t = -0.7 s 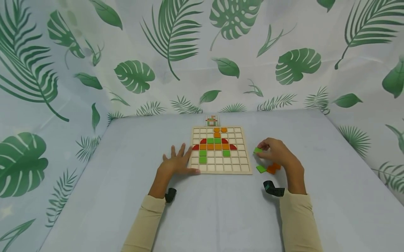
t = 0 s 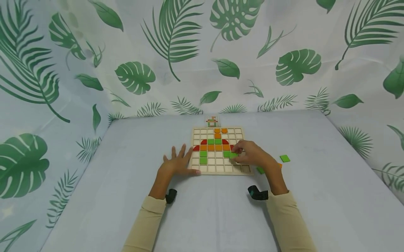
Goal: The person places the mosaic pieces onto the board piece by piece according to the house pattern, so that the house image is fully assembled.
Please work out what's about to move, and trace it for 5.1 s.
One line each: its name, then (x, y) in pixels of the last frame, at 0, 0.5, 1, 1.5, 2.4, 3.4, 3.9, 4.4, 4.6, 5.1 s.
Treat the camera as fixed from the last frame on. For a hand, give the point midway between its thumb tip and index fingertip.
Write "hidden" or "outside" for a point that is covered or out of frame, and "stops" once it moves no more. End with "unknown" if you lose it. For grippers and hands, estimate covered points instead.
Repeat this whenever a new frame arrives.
right hand: (240, 156) (233, 161) (233, 162) (233, 162) (238, 156) (271, 153) (287, 157) (291, 158) (290, 158) (285, 157)

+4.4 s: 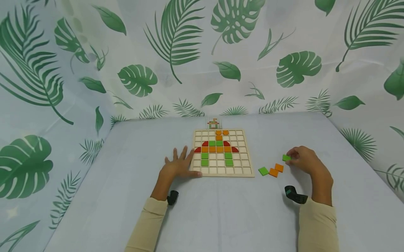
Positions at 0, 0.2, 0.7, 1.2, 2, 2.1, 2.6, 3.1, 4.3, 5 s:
green square tile: (286, 158) (286, 158) (280, 156) (270, 153) (227, 158) (223, 160) (207, 167) (205, 169) stops
right hand: (293, 159) (292, 160) (287, 159) (276, 154) (233, 160) (229, 161) (213, 169) (211, 170) (213, 169) (242, 156)

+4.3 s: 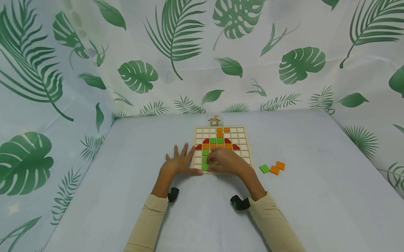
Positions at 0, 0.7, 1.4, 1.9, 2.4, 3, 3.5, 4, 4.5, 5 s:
orange square tile: (280, 165) (280, 165) (280, 165) (280, 165) (279, 163) (278, 161) (275, 158) (274, 158) (272, 157) (249, 155)
right hand: (214, 166) (243, 153) (268, 155) (277, 161) (287, 164) (282, 162) (279, 161) (278, 159) (277, 159) (256, 156)

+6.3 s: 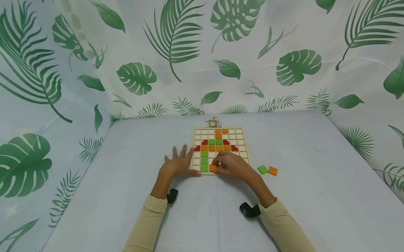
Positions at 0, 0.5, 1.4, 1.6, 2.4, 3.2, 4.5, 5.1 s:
orange square tile: (273, 171) (273, 171) (273, 171) (273, 171) (273, 171) (273, 168) (236, 166) (224, 168)
right hand: (220, 168) (220, 169) (228, 163) (239, 159) (279, 173) (281, 170) (243, 167) (230, 168)

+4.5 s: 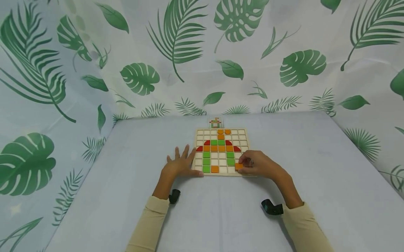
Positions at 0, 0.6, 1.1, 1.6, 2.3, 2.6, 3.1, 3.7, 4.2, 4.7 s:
orange square tile: (239, 167) (226, 169) stops
green square tile: (267, 170) (267, 170) (267, 170) (267, 170) (266, 170) (266, 170) (265, 171) (265, 170) (261, 167) (243, 166)
right hand: (246, 168) (233, 169) (229, 171) (230, 170) (244, 168) (257, 168) (268, 172) (272, 171) (268, 169) (250, 168)

